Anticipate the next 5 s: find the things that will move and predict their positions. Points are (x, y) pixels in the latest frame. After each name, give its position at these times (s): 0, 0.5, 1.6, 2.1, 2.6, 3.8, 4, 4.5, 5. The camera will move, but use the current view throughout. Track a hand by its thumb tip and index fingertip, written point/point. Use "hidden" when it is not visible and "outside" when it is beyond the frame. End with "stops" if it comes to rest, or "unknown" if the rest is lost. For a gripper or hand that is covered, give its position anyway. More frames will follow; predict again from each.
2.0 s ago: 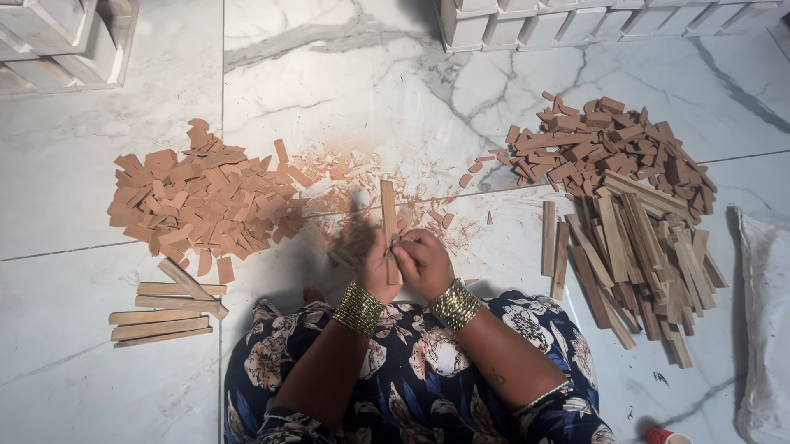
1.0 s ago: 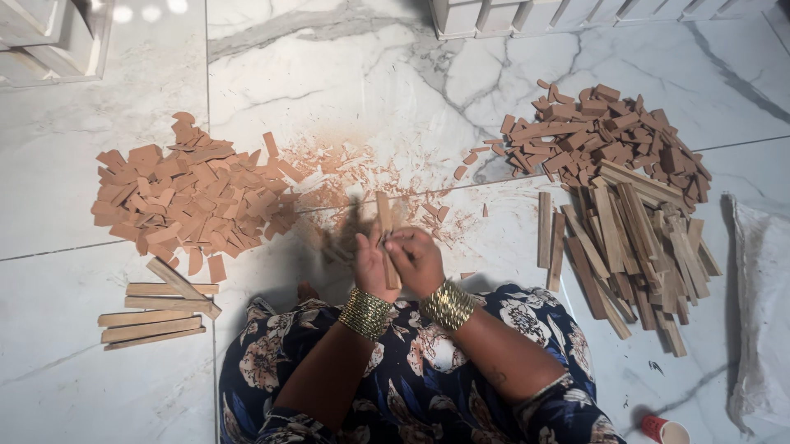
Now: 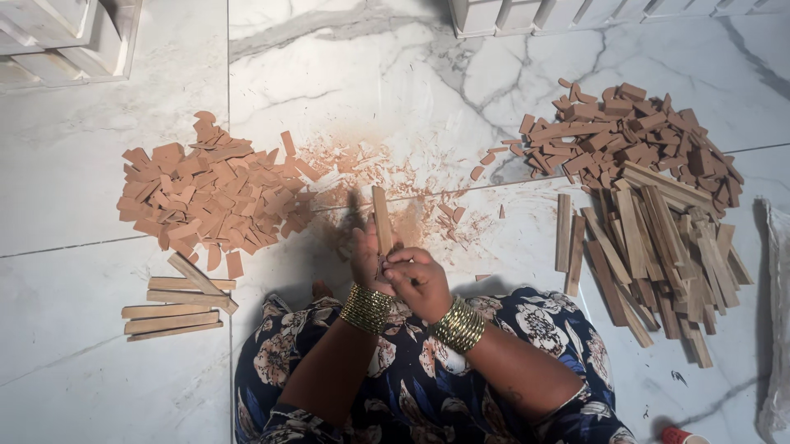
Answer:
flat wooden stick: (384, 234) (399, 240) (424, 252) (421, 255) (417, 243) (397, 244) (365, 233) (377, 238) (378, 240)
small piece of sandpaper: (384, 263) (392, 246) (422, 227) (424, 226) (431, 225) (402, 243) (384, 275) (383, 278) (378, 285)
left hand: (353, 225)/(385, 209) (369, 230)/(397, 214) (430, 274)/(432, 226) (430, 262)/(425, 237) (411, 251)/(419, 240) (375, 217)/(388, 205) (346, 217)/(368, 228) (359, 230)/(378, 224) (362, 227)/(379, 220)
right hand: (397, 263)/(394, 258) (400, 254)/(399, 249) (426, 229)/(426, 222) (434, 222)/(434, 218) (440, 217)/(437, 215) (414, 245)/(409, 242) (397, 275)/(394, 273) (399, 271)/(397, 269) (396, 280)/(394, 275)

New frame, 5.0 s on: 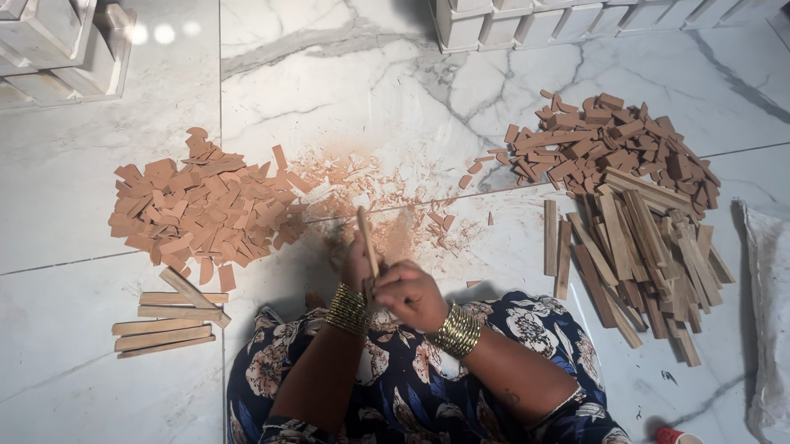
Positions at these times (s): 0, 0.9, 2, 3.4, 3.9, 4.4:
flat wooden stick: (369, 248) (363, 249) (394, 282) (384, 269) (386, 274) (389, 276)
small piece of sandpaper: (369, 291) (366, 296) (377, 265) (379, 251) (379, 255) (386, 248)
left hand: (352, 236)/(370, 229) (349, 232)/(367, 230) (361, 243)/(395, 229) (358, 224)/(365, 208) (363, 226)/(375, 210) (367, 232)/(376, 213)
right hand: (386, 286)/(384, 281) (382, 291)/(382, 289) (386, 269)/(384, 264) (386, 267)/(382, 264) (386, 271)/(385, 269) (393, 256)/(391, 250)

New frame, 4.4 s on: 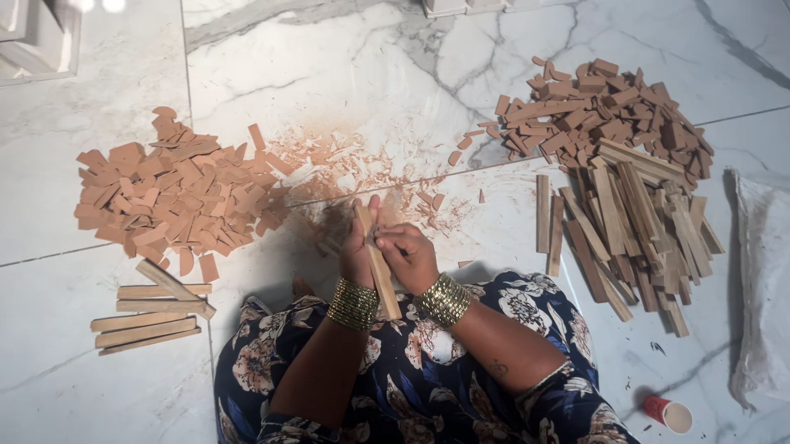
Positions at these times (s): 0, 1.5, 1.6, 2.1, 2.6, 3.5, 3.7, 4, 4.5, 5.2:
flat wooden stick: (378, 261) (361, 223) (341, 212) (343, 207) (349, 216) (372, 223) (358, 211) (340, 205) (399, 234) (379, 231)
small piece of sandpaper: (373, 234) (375, 232) (367, 254) (370, 247) (371, 250) (379, 230) (374, 243) (369, 291) (394, 212) (381, 247)
left hand: (352, 217)/(361, 196) (346, 217)/(369, 220) (335, 215)/(358, 216) (337, 212)/(363, 198) (345, 219)/(361, 200) (352, 220)/(371, 203) (366, 219)/(368, 195) (336, 212)/(345, 197) (388, 225)/(400, 228) (370, 229)/(374, 212)
right hand: (380, 242)/(378, 237) (377, 250)/(376, 245) (373, 257)/(372, 252) (377, 253)/(376, 250) (377, 253)/(376, 249) (382, 249)/(380, 244) (382, 252)/(378, 248) (387, 281)/(381, 278) (399, 234)/(395, 228) (388, 255)/(387, 251)

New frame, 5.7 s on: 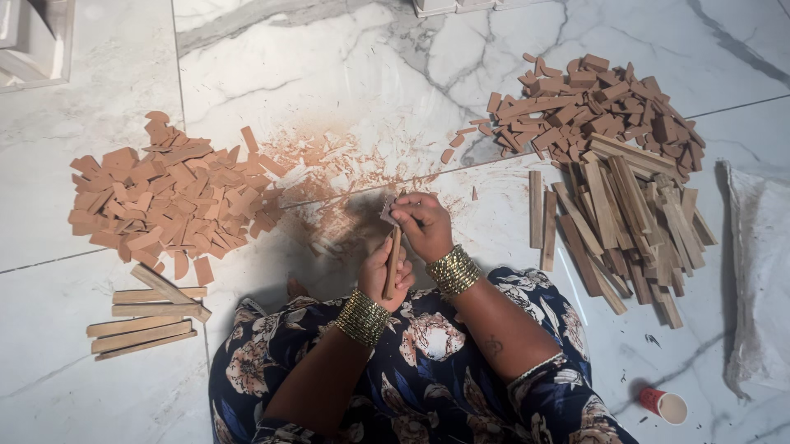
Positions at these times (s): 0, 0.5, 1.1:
flat wooden stick: (394, 252) (386, 246) (362, 220)
small piece of sandpaper: (389, 210) (383, 220) (356, 273)
left hand: (385, 240)/(397, 239) (379, 232)/(388, 241) (357, 219)/(375, 214)
right hand: (388, 232)/(386, 228) (386, 235)/(385, 233) (376, 269)/(373, 267)

